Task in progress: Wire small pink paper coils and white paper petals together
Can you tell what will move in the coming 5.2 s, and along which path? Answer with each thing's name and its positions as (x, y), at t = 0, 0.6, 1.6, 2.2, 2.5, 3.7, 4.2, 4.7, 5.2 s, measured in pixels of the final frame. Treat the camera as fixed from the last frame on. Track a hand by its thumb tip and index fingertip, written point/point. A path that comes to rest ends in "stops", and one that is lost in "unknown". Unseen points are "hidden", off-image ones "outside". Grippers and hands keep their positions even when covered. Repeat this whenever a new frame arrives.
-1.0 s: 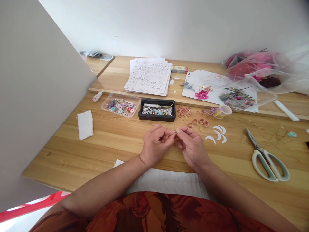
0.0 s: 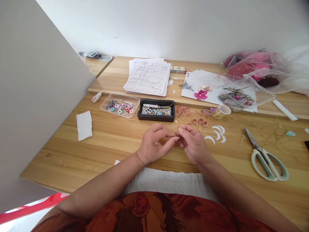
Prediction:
left hand: (176, 138)/(175, 138) (174, 129)/(173, 129) (175, 132)/(172, 129) (176, 131)/(170, 132) (176, 133)/(171, 133) stops
right hand: (177, 128)/(179, 134) (175, 131)/(178, 134) (174, 131)/(173, 134) (173, 133)/(174, 135) (174, 132)/(175, 138) (173, 134)/(175, 141) (177, 136)/(173, 136) (173, 135)/(176, 141) (177, 135)/(172, 135)

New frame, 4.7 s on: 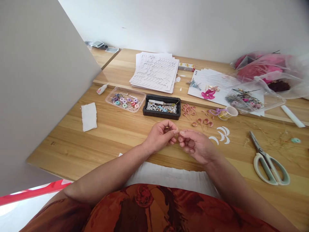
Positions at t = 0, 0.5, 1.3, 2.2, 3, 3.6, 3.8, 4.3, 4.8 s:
pink paper coil on thin gold wire: (179, 133) (180, 133) (175, 123) (180, 132) (177, 128) (180, 132) (175, 131) (179, 130) (181, 129)
left hand: (184, 131)/(176, 131) (182, 130)/(174, 132) (176, 122)/(169, 125) (184, 131)/(176, 131) (175, 123)/(170, 126) (180, 127)/(173, 130) (178, 126)/(172, 129) (183, 128)/(174, 129) (181, 127)/(173, 129)
right hand: (179, 132)/(181, 139) (182, 133)/(178, 133) (177, 138)/(175, 139) (180, 131)/(181, 137) (199, 127)/(197, 124) (186, 137)/(185, 128) (180, 132)/(174, 129) (178, 130)/(181, 135) (185, 128)/(184, 127)

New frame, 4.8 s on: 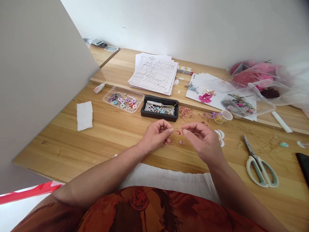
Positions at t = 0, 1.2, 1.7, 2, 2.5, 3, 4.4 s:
pink paper coil on thin gold wire: (179, 131) (177, 132) (177, 134) (178, 134) (180, 138) (179, 135) (180, 133)
left hand: (179, 129)/(171, 131) (181, 134)/(176, 128) (173, 131)/(175, 132) (176, 132)/(174, 130) (177, 135)/(180, 138) (176, 132)/(174, 130) (179, 134)/(178, 133)
right hand: (183, 130)/(182, 130) (178, 132)/(179, 135) (178, 135)/(180, 137) (179, 135)/(180, 138) (178, 141)/(179, 145) (178, 137)/(181, 140) (179, 133)/(180, 136)

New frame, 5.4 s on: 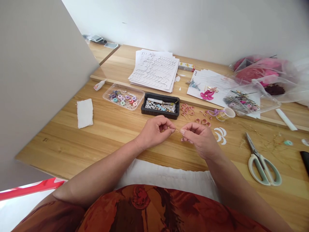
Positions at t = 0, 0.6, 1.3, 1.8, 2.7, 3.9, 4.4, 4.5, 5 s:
pink paper coil on thin gold wire: (180, 130) (180, 129) (180, 130) (181, 131) (178, 141) (181, 133) stops
left hand: (174, 130)/(174, 130) (180, 130)/(175, 131) (173, 129)/(176, 131) (174, 131)/(176, 133) (174, 142)/(174, 143) (177, 130)/(173, 131) (177, 133)/(172, 133) (176, 132)/(172, 133) (177, 130)/(173, 132)
right hand: (180, 130)/(182, 133) (179, 128)/(180, 131) (181, 129)/(181, 132) (179, 131)/(183, 135) (178, 143)/(180, 146) (182, 131)/(179, 132) (180, 132)/(177, 134) (180, 132)/(177, 134) (182, 131)/(178, 133)

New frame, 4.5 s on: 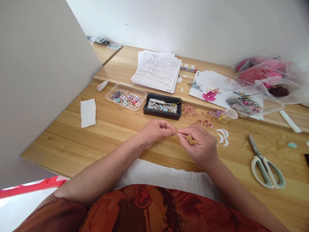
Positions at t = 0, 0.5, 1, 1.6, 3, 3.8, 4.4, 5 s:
pink paper coil on thin gold wire: (182, 134) (183, 133) (184, 134) (183, 130) (185, 132) (183, 131) (183, 131) (187, 129)
left hand: (178, 133)/(174, 133) (179, 130)/(175, 133) (184, 130)/(176, 132) (182, 127)/(175, 128) (184, 129)/(177, 129) (182, 127)/(174, 128) (182, 129)/(176, 130) (171, 118)/(177, 116)
right hand: (182, 133)/(179, 134) (184, 132)/(180, 134) (185, 132)/(181, 134) (181, 131)/(181, 133) (182, 132)/(181, 131) (179, 135)/(181, 127) (183, 131)/(184, 132) (184, 131)/(183, 126)

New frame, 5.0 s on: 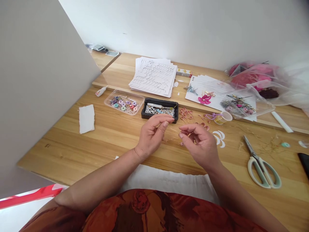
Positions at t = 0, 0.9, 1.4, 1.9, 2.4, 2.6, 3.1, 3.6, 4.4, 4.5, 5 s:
pink paper coil on thin gold wire: (184, 133) (182, 130) (173, 120) (173, 119) (173, 116) (174, 115) (173, 114) (173, 114) (176, 116) (178, 117) (181, 121)
scissors with white and green handles: (256, 157) (256, 157) (256, 157) (256, 157) (256, 157) (256, 157) (256, 157) (256, 157) (257, 159) (256, 159) (274, 163)
left hand: (168, 122)/(173, 120) (181, 136)/(178, 135) (175, 127)/(172, 126) (174, 127)/(172, 123) (172, 126)/(174, 120) (171, 125)/(171, 121) (171, 123)/(169, 118) (170, 122)/(167, 115) (171, 124)/(166, 116) (172, 125)/(168, 118) (174, 129)/(169, 121)
right hand: (180, 134)/(180, 130) (179, 132)/(180, 123) (174, 135)/(175, 136) (180, 131)/(180, 127) (178, 133)/(178, 132) (175, 136)/(175, 136) (173, 140)/(173, 140) (183, 129)/(183, 124) (254, 168)/(261, 168) (256, 170)/(262, 170) (266, 176)/(270, 180)

